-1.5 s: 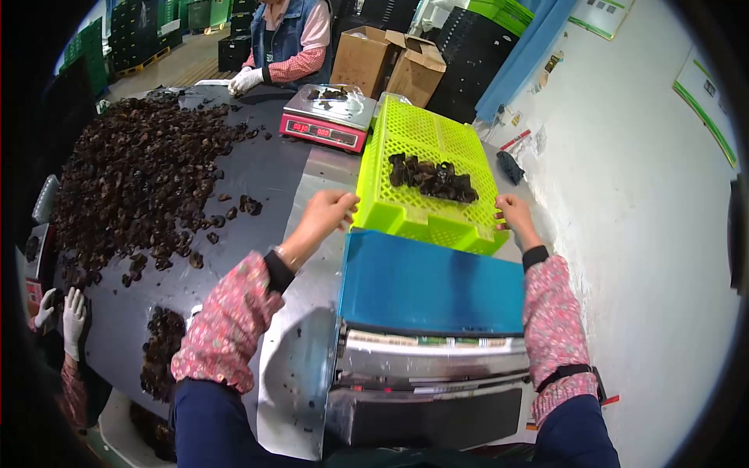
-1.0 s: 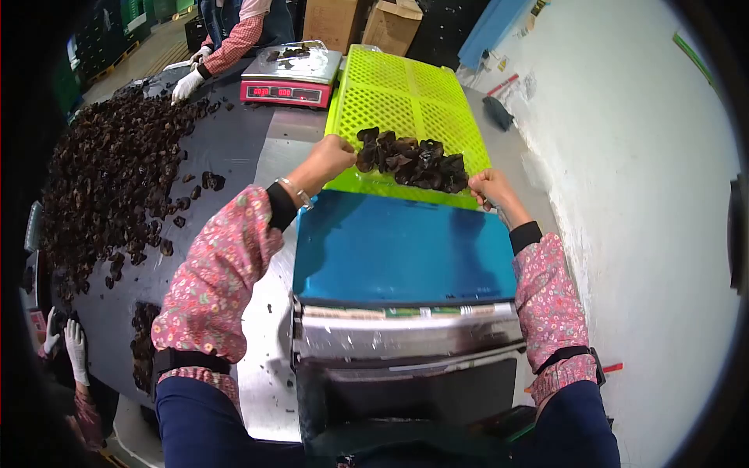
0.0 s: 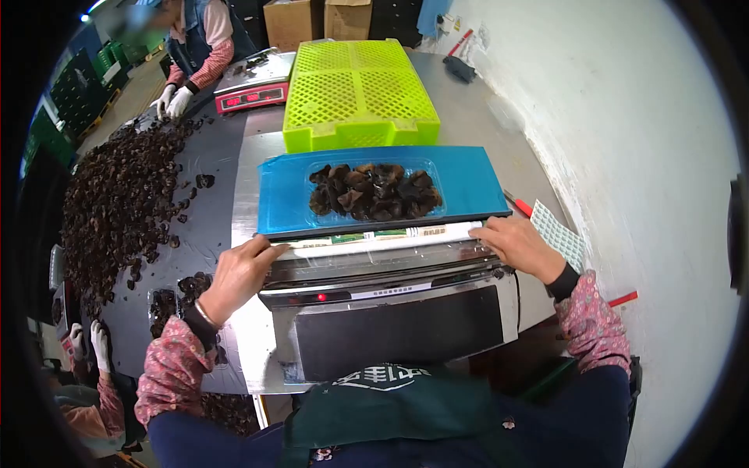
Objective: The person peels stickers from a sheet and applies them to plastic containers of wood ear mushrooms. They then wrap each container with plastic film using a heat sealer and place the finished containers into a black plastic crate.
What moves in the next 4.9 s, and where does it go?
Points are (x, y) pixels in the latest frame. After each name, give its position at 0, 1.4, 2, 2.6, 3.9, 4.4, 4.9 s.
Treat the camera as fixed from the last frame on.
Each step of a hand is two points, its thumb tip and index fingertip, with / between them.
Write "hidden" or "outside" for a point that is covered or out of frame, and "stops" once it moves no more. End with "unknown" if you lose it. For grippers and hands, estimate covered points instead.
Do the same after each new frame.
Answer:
clear plastic container of wood ear mushrooms: (374, 192) (374, 192) (376, 188) (387, 226) (398, 348) (408, 392) (411, 412)
clear plastic wrapping film: (380, 248) (367, 182) (373, 186) (388, 224) (400, 348) (410, 391) (415, 409)
left hand: (270, 259)/(286, 244) (308, 136)/(314, 141) (321, 147)/(323, 169) (304, 197)/(307, 227) (294, 342)/(299, 355) (348, 381)/(358, 382) (338, 374)/(351, 370)
right hand: (488, 241)/(476, 234) (434, 139)/(429, 138) (427, 143)/(423, 166) (469, 195)/(453, 215) (495, 316)/(499, 307) (459, 375)/(459, 372) (412, 402)/(403, 396)

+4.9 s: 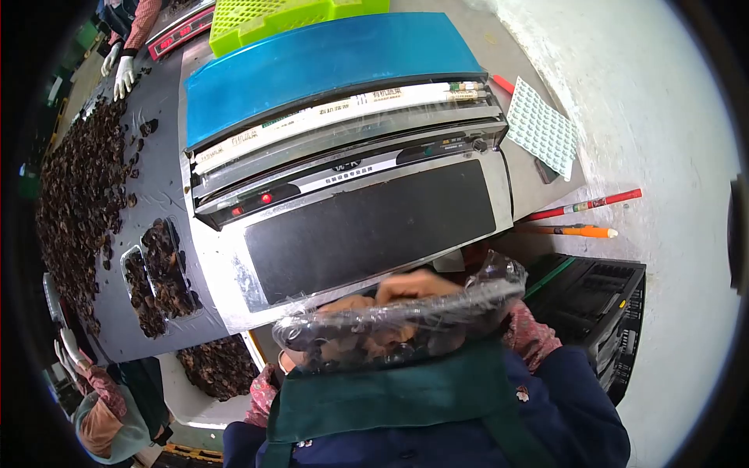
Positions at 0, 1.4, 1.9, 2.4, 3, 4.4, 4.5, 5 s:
clear plastic container of wood ear mushrooms: (396, 326) (411, 171) (412, 171) (414, 168) (416, 167) (423, 144) (409, 147) (374, 173)
clear plastic wrapping film: (396, 324) (411, 171) (411, 170) (414, 167) (416, 166) (423, 143) (409, 146) (374, 172)
left hand: (296, 291)/(314, 283) (305, 223)/(277, 185) (387, 211)/(359, 204) (376, 201)/(367, 196) (377, 191)/(366, 195) (298, 211)/(313, 211) (339, 233)/(349, 199) (279, 197)/(313, 176)
right hand: (389, 316)/(377, 309) (470, 189)/(423, 164) (419, 223)/(395, 196) (405, 226)/(394, 199) (415, 211)/(401, 195) (481, 162)/(437, 137) (458, 167)/(415, 146) (456, 181)/(475, 133)

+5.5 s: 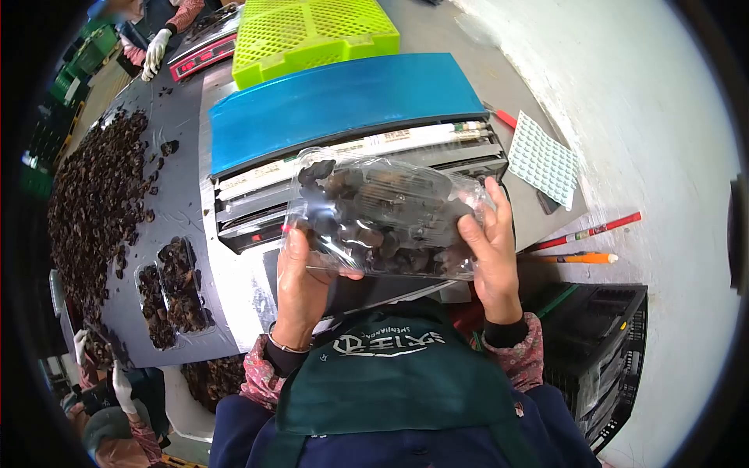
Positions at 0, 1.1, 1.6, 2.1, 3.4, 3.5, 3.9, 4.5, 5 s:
clear plastic container of wood ear mushrooms: (384, 218) (299, 107) (419, 165) (655, 406) (582, 442) stops
white sheet of green stickers: (543, 160) (543, 160) (543, 160) (543, 160) (543, 160) (543, 160) (543, 160) (629, 244) (628, 336)
clear plastic wrapping film: (384, 218) (299, 107) (424, 169) (653, 400) hidden hidden hidden hidden hidden
left hand: (292, 229)/(326, 211) (219, 118)/(217, 148) (296, 153)/(288, 176) (621, 381)/(615, 380) (609, 359)/(612, 352) (592, 335)/(590, 327) (541, 293)/(540, 290) (629, 232)/(628, 176) (663, 322)/(659, 317)
right hand: (464, 218)/(483, 182) (396, 63)/(403, 79) (529, 132)/(504, 145) (655, 431)/(650, 429) (617, 431)/(618, 426) (649, 401)/(646, 394) (584, 197)/(583, 202) (650, 277)/(649, 273) (664, 350)/(677, 338)

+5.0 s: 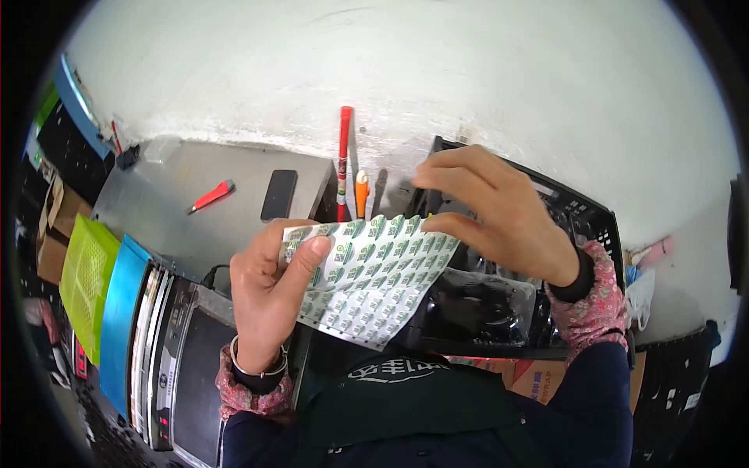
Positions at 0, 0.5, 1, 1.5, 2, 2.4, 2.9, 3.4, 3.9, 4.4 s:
white sheet of green stickers: (365, 275) (377, 255) (301, 250) (227, 243) (273, 163) (505, 234) (584, 242) (511, 235) (376, 198) (326, 206)
small round green sticker: hidden hidden (482, 198) (534, 207) (519, 212) stops
small round green sticker: hidden hidden hidden (542, 220) (572, 216) (559, 220) stops
small round green sticker: hidden hidden hidden hidden hidden hidden hidden (618, 214) (560, 255) (456, 310)
left hand: (323, 240)/(323, 236) (347, 201)/(347, 200) (232, 209)/(238, 195) (119, 188)/(125, 174) (172, 74)/(198, 58) (526, 128)/(515, 116) (615, 202)/(604, 202) (536, 152)/(532, 146) (321, 94)/(324, 82) (199, 142)/(208, 118)
right hand: (431, 228)/(425, 188) (443, 252)/(440, 240) (476, 181)/(479, 191) (534, 197)/(536, 201) (573, 208)/(574, 204) (599, 195)/(596, 193) (618, 217)/(624, 207) (623, 205)/(623, 211) (591, 231)/(605, 227) (462, 307)/(457, 296)

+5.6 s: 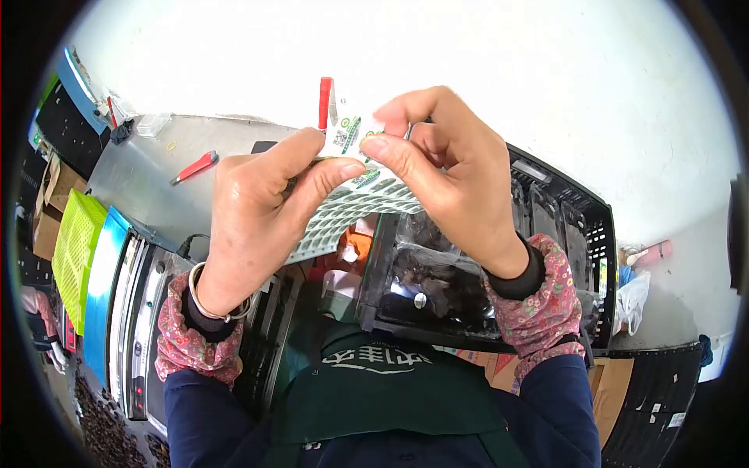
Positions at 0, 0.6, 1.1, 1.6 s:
white sheet of green stickers: (349, 187) (224, 166) (227, 173) (227, 173)
small round green sticker: (372, 138) (528, 188) (568, 305) (559, 315)
left hand: (352, 164)/(322, 171) (168, 158)/(172, 160) (255, 133)/(262, 129) (429, 229)/(430, 202)
right hand: (372, 153)/(388, 125) (535, 182)/(535, 191) (572, 301)/(572, 302) (561, 316)/(568, 311)

